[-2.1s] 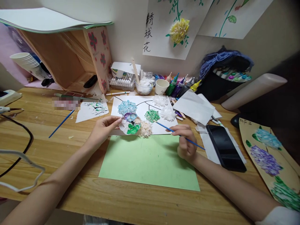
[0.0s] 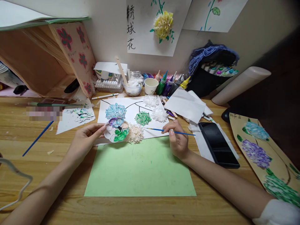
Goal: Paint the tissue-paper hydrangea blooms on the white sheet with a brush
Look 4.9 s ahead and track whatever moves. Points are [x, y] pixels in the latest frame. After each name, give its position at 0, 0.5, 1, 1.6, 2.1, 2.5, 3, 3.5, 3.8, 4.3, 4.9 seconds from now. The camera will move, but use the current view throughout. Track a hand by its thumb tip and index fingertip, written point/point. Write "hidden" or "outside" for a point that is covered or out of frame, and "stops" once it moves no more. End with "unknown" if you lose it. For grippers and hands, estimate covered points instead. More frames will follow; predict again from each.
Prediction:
small white paint palette: [117, 131] [117, 131] [118, 131] [120, 133] [119, 132] [103, 120] [85, 114] [88, 116] [108, 126] [116, 132] [115, 132]
blue paintbrush: [168, 131] [168, 132] [171, 130] [154, 142] [162, 140] [171, 126] [171, 126] [172, 127] [170, 126] [167, 124] [170, 126]
left hand: [108, 126]/[107, 125] [108, 126]/[108, 125] [109, 127]/[108, 127] [113, 129]/[112, 129] [112, 129]/[112, 128] [93, 119]/[93, 119] [77, 121]/[80, 117] [81, 120]/[82, 118] [99, 125]/[100, 123] [109, 129]/[105, 133] [108, 129]/[106, 131]
right hand: [171, 130]/[164, 134] [169, 131]/[163, 135] [174, 129]/[166, 134] [156, 145]/[147, 144] [163, 142]/[154, 141] [176, 121]/[168, 128] [177, 123]/[168, 128] [178, 124]/[169, 129] [176, 122]/[168, 129] stops

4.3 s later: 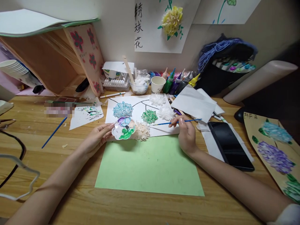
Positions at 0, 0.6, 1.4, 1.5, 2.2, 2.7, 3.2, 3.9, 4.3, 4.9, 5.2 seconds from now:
blue paintbrush: [175, 122] [177, 124] [164, 135] [163, 135] [166, 136] [180, 123] [174, 123] [177, 123] [175, 122] stops
left hand: [117, 126]/[113, 130] [116, 126]/[114, 128] [121, 126]/[121, 125] [122, 126]/[121, 125] [120, 125]/[120, 124] [116, 124]/[116, 123] stops
right hand: [181, 118]/[172, 125] [183, 120]/[173, 126] [168, 138]/[157, 133] [167, 137]/[157, 132] [168, 137]/[159, 135] [185, 123]/[181, 126] [177, 122]/[174, 126] [182, 121]/[179, 125] [181, 118]/[174, 123] [182, 116]/[176, 121] [180, 115]/[174, 121]

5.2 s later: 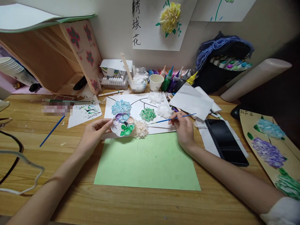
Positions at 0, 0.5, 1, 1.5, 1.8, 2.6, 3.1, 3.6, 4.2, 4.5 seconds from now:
blue paintbrush: [172, 119] [177, 118] [161, 134] [176, 123] [173, 120] [178, 118] [161, 134] [174, 127] [169, 122] [168, 121]
right hand: [178, 113]/[172, 118] [184, 113]/[177, 119] [165, 136]/[156, 135] [183, 121]/[179, 126] [178, 117]/[175, 121] [183, 114]/[179, 119] [163, 136]/[155, 135] [176, 128]/[167, 128] [173, 120]/[166, 123] [173, 120]/[166, 123]

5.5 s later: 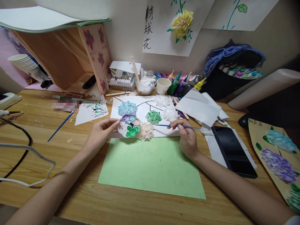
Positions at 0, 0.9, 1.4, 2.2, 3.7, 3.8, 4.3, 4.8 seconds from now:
blue paintbrush: [174, 126] [162, 137] [177, 127] [175, 126] [171, 128] [170, 128] [171, 128] [175, 127]
right hand: [180, 124]/[172, 127] [167, 140]/[157, 138] [184, 126]/[174, 126] [181, 125]/[171, 126] [176, 128]/[167, 129] [176, 128]/[167, 130] [175, 128]/[167, 129] [179, 127]/[170, 128]

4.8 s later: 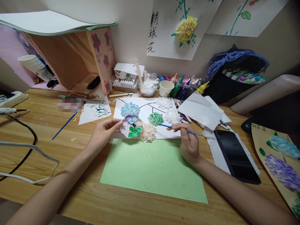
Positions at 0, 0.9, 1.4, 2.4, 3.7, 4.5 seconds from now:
blue paintbrush: [178, 129] [175, 134] [174, 132] [172, 130] [156, 118] [159, 112]
right hand: [182, 129]/[172, 130] [179, 137]/[170, 134] [177, 134]/[168, 134] [175, 131]/[167, 130] [153, 116]/[147, 122] [159, 107]/[158, 115]

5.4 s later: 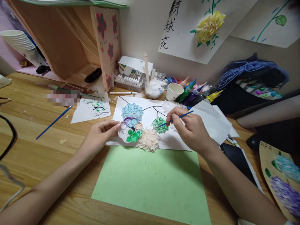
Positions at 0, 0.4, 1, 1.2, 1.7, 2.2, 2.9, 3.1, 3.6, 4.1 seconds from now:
blue paintbrush: [172, 121] [177, 118] [179, 125] [175, 127] [171, 124] [172, 126] [169, 130] [169, 130] [177, 120] [174, 120]
right hand: [173, 115]/[170, 125] [176, 113]/[171, 125] [181, 120]/[169, 128] [174, 124]/[164, 130] [172, 119]/[167, 127] [172, 122]/[167, 130] [170, 128]/[159, 133] [173, 129]/[161, 133] [178, 111]/[173, 126] [175, 111]/[171, 126]

